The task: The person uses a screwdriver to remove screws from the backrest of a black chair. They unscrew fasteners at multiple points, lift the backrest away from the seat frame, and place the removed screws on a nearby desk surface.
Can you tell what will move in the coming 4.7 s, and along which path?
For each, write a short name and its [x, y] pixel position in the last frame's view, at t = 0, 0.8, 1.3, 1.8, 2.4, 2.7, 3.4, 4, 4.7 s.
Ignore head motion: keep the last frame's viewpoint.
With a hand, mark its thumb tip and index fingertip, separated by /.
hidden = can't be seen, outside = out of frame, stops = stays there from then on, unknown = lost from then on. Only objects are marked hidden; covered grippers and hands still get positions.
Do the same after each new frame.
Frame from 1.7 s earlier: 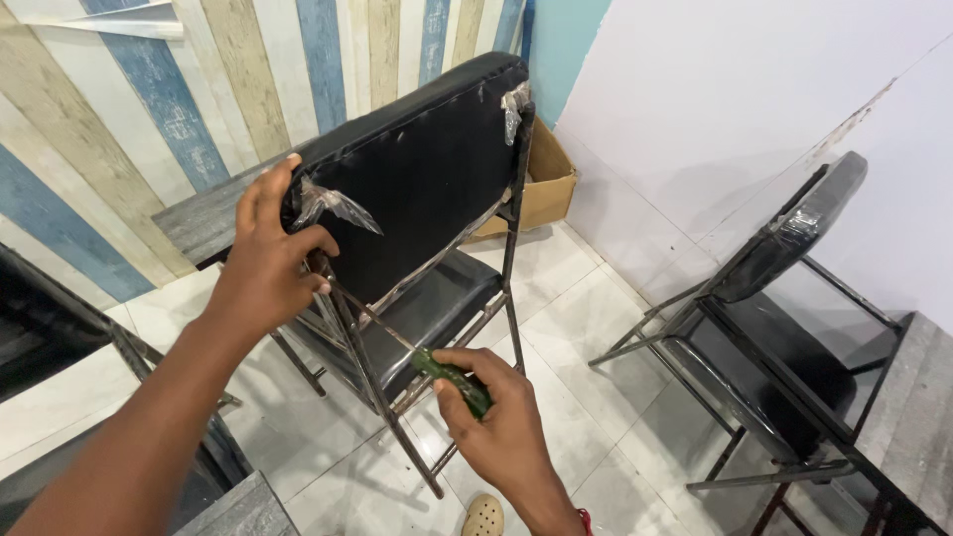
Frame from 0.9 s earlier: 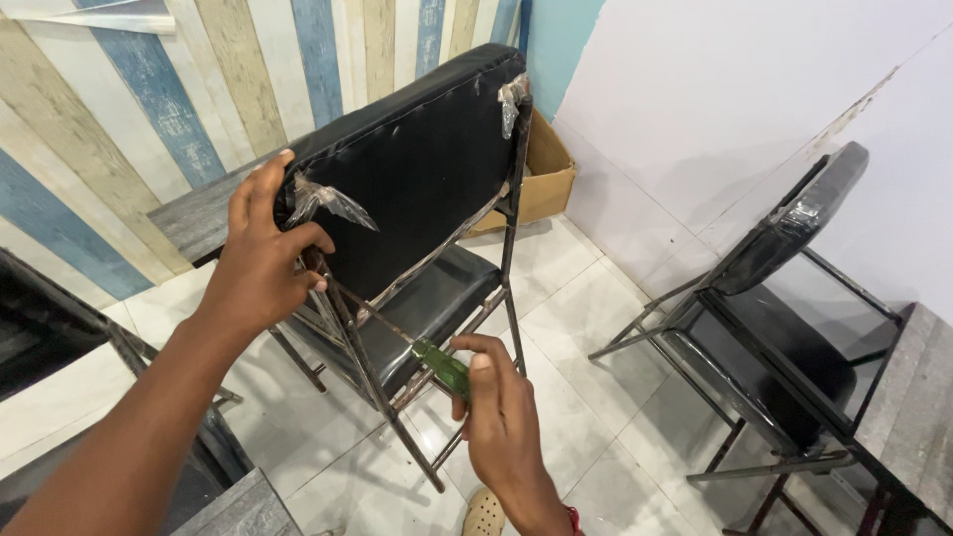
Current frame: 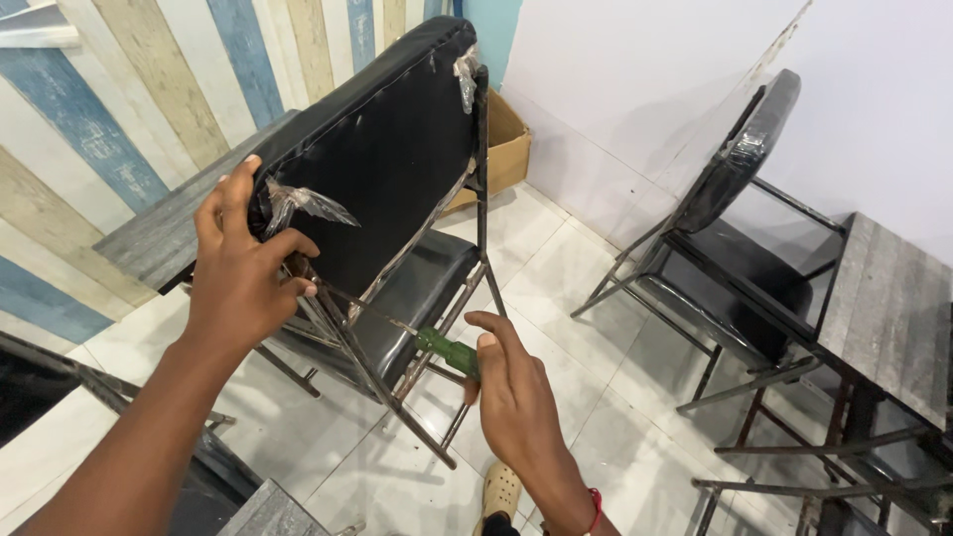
green-handled screwdriver: [414, 332] [433, 343] [434, 346] [428, 343] [428, 362] [420, 370] [425, 367] [420, 371] [427, 365]
left hand: [312, 292]/[312, 258] [319, 298]/[315, 260] [317, 303]/[318, 267] [308, 307]/[313, 279] [317, 306]/[315, 281] [322, 308]/[324, 297] stops
right hand: [484, 339]/[464, 322] [474, 373]/[469, 346] [491, 353]/[475, 345] [499, 351]/[482, 340] [491, 382]/[498, 356] [480, 401]/[485, 373] [478, 402]/[488, 375] [466, 409]/[475, 377] [496, 382]/[484, 369]

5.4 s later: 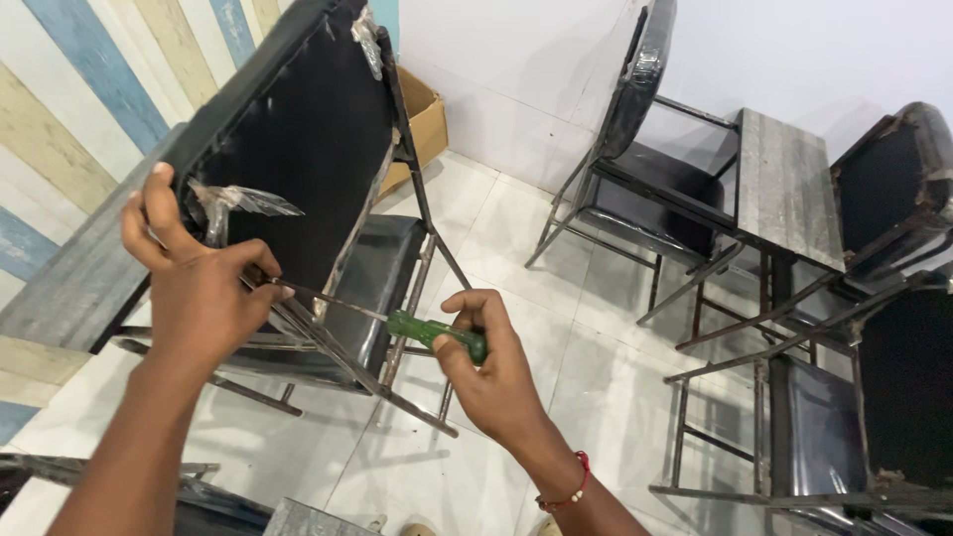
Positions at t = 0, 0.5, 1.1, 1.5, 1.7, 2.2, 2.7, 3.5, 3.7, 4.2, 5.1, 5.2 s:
green-handled screwdriver: [384, 317] [385, 317] [385, 321] [381, 334] [386, 336] [402, 352] [423, 322] [294, 278] [298, 272] [291, 263] [297, 279] [295, 280]
left hand: [283, 294]/[269, 276] [280, 296]/[272, 278] [275, 298]/[268, 284] [274, 299]/[272, 283] [280, 301]/[275, 286] [290, 303]/[282, 291] [304, 312]/[290, 296] [283, 311]/[284, 297] [282, 308]/[284, 303] [283, 307]/[284, 307] [274, 309]/[280, 262] [278, 311]/[282, 266]
right hand: [440, 337]/[448, 311] [443, 327]/[452, 303] [454, 336]/[443, 328] [441, 330]/[408, 350] [425, 341]/[399, 373] [419, 334]/[392, 399] [402, 349]/[405, 343] [298, 324]/[304, 300] [296, 318]/[301, 302] [295, 311]/[310, 302] [315, 324]/[327, 318] [316, 325]/[330, 313]

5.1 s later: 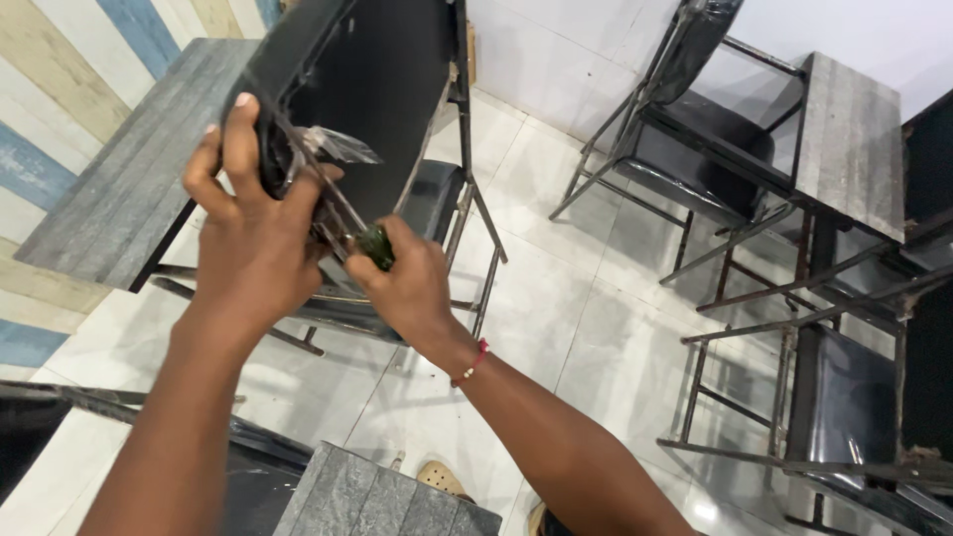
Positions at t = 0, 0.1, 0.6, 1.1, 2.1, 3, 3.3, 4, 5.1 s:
green-handled screwdriver: [340, 203] [337, 203] [376, 190] [303, 226] [340, 217] [372, 209] [352, 185] [375, 206] [363, 199]
left hand: [314, 234]/[327, 179] [318, 237]/[327, 184] [312, 244]/[335, 188] [312, 246]/[332, 189] [300, 244]/[324, 191] [286, 249]/[318, 192] [303, 255]/[319, 200] [291, 259]/[314, 201] [304, 251]/[310, 193]
right hand: [358, 254]/[370, 249] [360, 255]/[374, 243] [359, 234]/[358, 255] [352, 257]/[366, 247] [350, 246]/[363, 233] [349, 220]/[350, 254] [337, 233]/[353, 258] [353, 214]/[355, 259] [334, 233]/[341, 257]

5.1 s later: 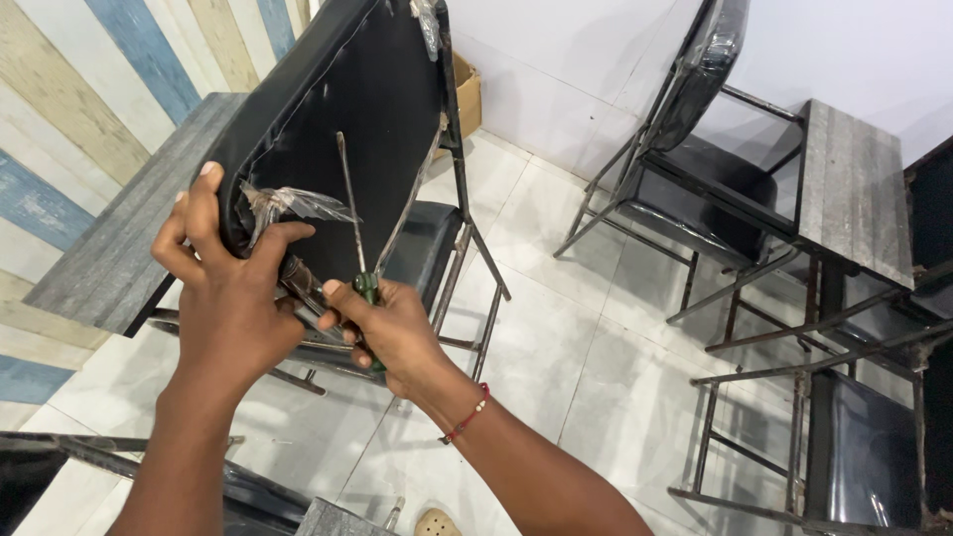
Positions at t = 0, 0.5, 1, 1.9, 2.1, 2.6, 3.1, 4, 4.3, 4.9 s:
green-handled screwdriver: [359, 250] [356, 232] [428, 338] [438, 335] [435, 334] [437, 328] [442, 314] [439, 301] [438, 300] [411, 257]
left hand: [299, 302]/[306, 246] [321, 294]/[310, 273] [302, 288]/[289, 270] [310, 287]/[296, 271] [311, 287]/[298, 271] [314, 285]/[298, 269] [311, 287]/[300, 270] [306, 288]/[301, 275] [308, 285]/[304, 279] [317, 292]/[312, 280]
right hand: [329, 285]/[335, 308] [338, 288]/[340, 303] [460, 373]/[458, 363] [471, 373]/[471, 345] [464, 370]/[465, 342] [471, 364]/[471, 337] [484, 323]/[482, 332] [484, 320]/[480, 303] [490, 325]/[489, 300] [402, 319]/[416, 326]

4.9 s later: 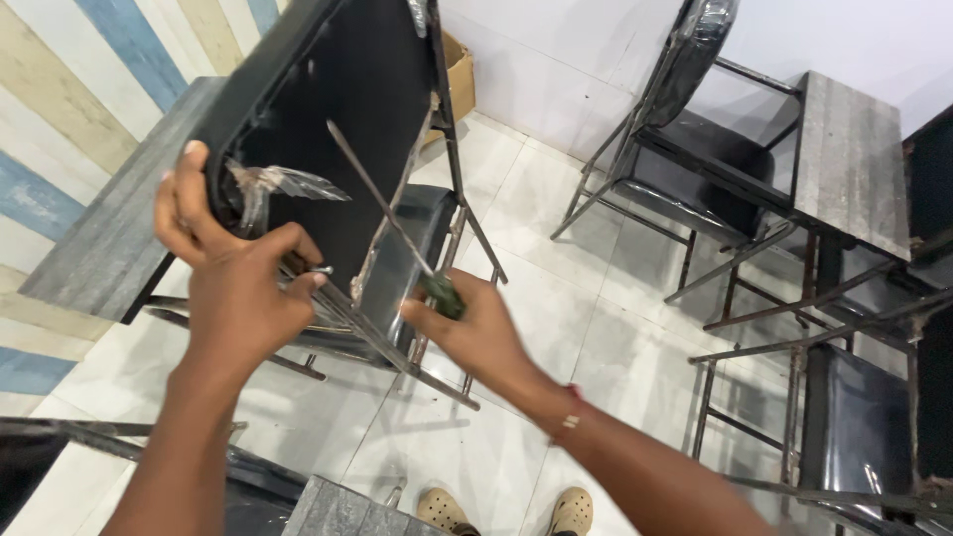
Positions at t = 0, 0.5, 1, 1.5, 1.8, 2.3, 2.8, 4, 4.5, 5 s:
green-handled screwdriver: [408, 243] [342, 209] [382, 212] [356, 207] [374, 215] [364, 233] [391, 239] [384, 244] [371, 237] [392, 243]
small silver screw: [322, 270] [327, 274] [337, 275] [335, 277] [338, 280] [341, 282] [345, 285] stops
left hand: [315, 281]/[308, 269] [326, 283]/[322, 268] [324, 289]/[328, 270] [330, 291]/[326, 268] [331, 292]/[328, 273] [333, 293]/[331, 268] [334, 298]/[332, 274] [335, 302]/[330, 280] stops
right hand: [402, 306]/[416, 312] [335, 272]/[341, 278] [346, 275]/[350, 272] [344, 273]/[352, 279] [347, 276]/[354, 279] [348, 279]/[357, 296] [359, 275]/[356, 306] [358, 265]/[360, 297] [352, 277]/[358, 305] [359, 275]/[355, 310]

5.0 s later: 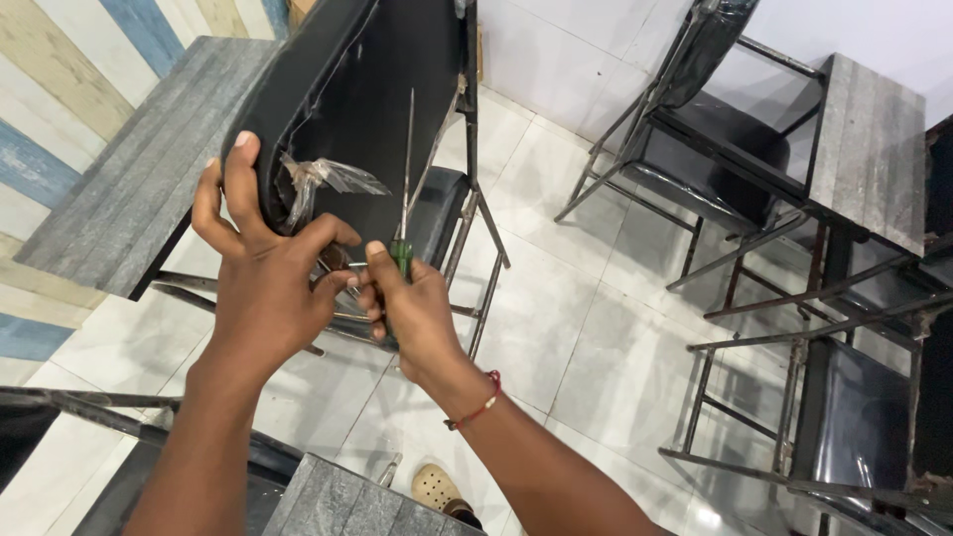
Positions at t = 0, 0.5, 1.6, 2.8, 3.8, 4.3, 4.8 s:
green-handled screwdriver: [405, 217] [385, 209] [461, 252] [931, 288] outside outside outside
small silver screw: [357, 265] [347, 269] [407, 262] [797, 342] [931, 376] outside outside
left hand: [344, 280]/[342, 256] [334, 278]/[339, 256] [357, 283]/[347, 254] [517, 293]/[500, 243] [628, 374]/[618, 321] outside outside
right hand: [369, 249]/[363, 285] [358, 261]/[364, 273] [426, 254]/[424, 280] [846, 363]/[824, 345] outside/[940, 376] outside outside

